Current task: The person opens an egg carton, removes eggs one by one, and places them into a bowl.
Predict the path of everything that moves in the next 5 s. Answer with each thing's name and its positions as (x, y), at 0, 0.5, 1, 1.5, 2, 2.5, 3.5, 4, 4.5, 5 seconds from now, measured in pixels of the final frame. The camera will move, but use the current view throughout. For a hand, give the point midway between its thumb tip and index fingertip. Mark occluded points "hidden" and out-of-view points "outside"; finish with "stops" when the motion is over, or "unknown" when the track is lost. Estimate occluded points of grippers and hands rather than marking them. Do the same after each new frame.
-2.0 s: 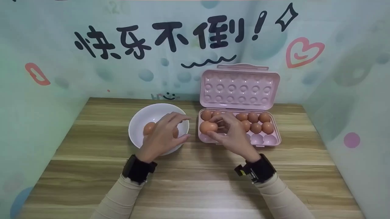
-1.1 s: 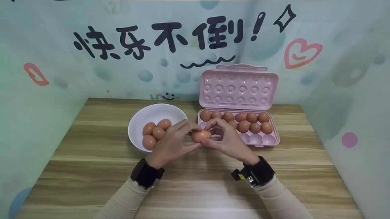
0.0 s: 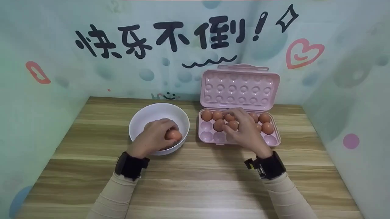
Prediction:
brown egg: (219, 125) (219, 125) (219, 125) (219, 125) (219, 125) (219, 125) (221, 119) (216, 120) (210, 126) (193, 121)
left hand: (174, 131) (174, 134) (170, 132) (182, 121) (189, 124) (192, 127) (191, 123) (201, 119) (209, 122) (194, 118)
right hand: (222, 116) (223, 117) (224, 117) (224, 118) (220, 120) (216, 126) (218, 115) (215, 116) (211, 121) (215, 118)

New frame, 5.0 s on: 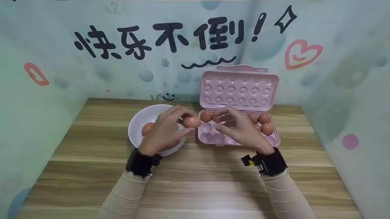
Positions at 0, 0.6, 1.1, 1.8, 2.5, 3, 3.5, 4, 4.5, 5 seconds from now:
brown egg: (192, 122) (148, 123) (142, 130) (143, 134) stops
brown egg: (231, 127) (231, 127) (231, 127) (231, 127) (231, 127) (231, 127) (229, 127) (230, 123) (220, 122) (204, 131)
left hand: (193, 119) (151, 120) (141, 125) (145, 125) (176, 118) (190, 124) (193, 126) (193, 125) (195, 124) (199, 127)
right hand: (214, 118) (223, 116) (222, 118) (223, 118) (228, 119) (228, 124) (229, 128) (228, 121) (218, 118) (205, 126)

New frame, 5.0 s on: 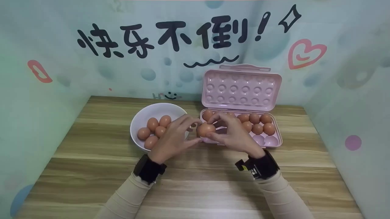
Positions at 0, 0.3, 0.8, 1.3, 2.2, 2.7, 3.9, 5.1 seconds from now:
brown egg: (206, 130) (203, 131) (188, 124) (179, 126) (181, 129) stops
brown egg: (247, 127) (247, 127) (247, 127) (247, 127) (247, 127) (247, 127) (245, 127) (219, 129)
left hand: (201, 127) (202, 127) (188, 120) (181, 122) (181, 125) (186, 120) (203, 119) (219, 125)
right hand: (207, 126) (205, 127) (216, 118) (229, 110) (239, 111) (243, 116) (242, 126) (221, 124)

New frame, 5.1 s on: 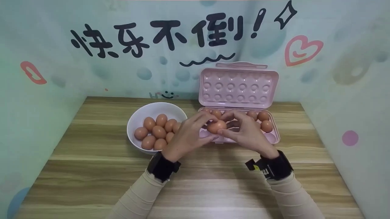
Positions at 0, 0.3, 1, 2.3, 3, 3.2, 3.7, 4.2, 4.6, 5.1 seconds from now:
brown egg: (216, 127) (213, 127) (169, 113) stops
brown egg: hidden hidden (254, 126) (254, 126) (254, 126) (254, 126) (254, 126) (254, 121) (240, 117) (224, 125)
left hand: (216, 123) (213, 122) (170, 111) (168, 109) (184, 109) (192, 114) (203, 124) (204, 122) (211, 120) (222, 122)
right hand: (218, 122) (219, 122) (239, 115) (243, 117) (251, 120) (251, 122) (254, 126) (249, 117) (237, 113) (226, 119)

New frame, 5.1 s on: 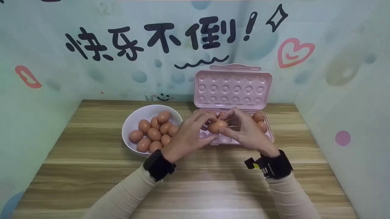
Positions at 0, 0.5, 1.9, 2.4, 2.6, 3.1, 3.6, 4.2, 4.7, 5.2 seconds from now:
brown egg: (218, 127) (207, 127) (145, 133) stops
brown egg: (262, 127) (262, 127) (262, 127) (262, 127) (262, 127) (262, 127) (259, 128) (259, 127) (259, 123) (237, 117)
left hand: (215, 124) (206, 122) (145, 129) (144, 125) (148, 120) (174, 115) (195, 122) (203, 126) (202, 123) (204, 120)
right hand: (219, 121) (218, 121) (238, 112) (242, 109) (248, 108) (255, 113) (254, 119) (257, 124) (255, 120) (235, 113)

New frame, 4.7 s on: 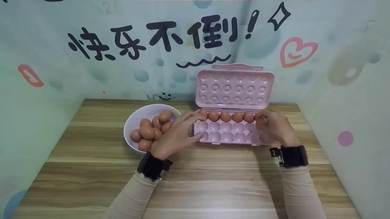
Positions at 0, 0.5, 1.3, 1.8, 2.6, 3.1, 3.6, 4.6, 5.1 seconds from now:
brown egg: (261, 122) (239, 116) (212, 128) (181, 121) (158, 136) (159, 136) (159, 137) hidden hidden
left hand: (204, 122) (205, 119) (211, 123) (183, 117) (163, 124) (163, 127) (168, 116) (178, 114) (179, 115)
right hand: (257, 119) (237, 112) (213, 121) (222, 114) (230, 110) (230, 111) (223, 114) (199, 109) (198, 116)

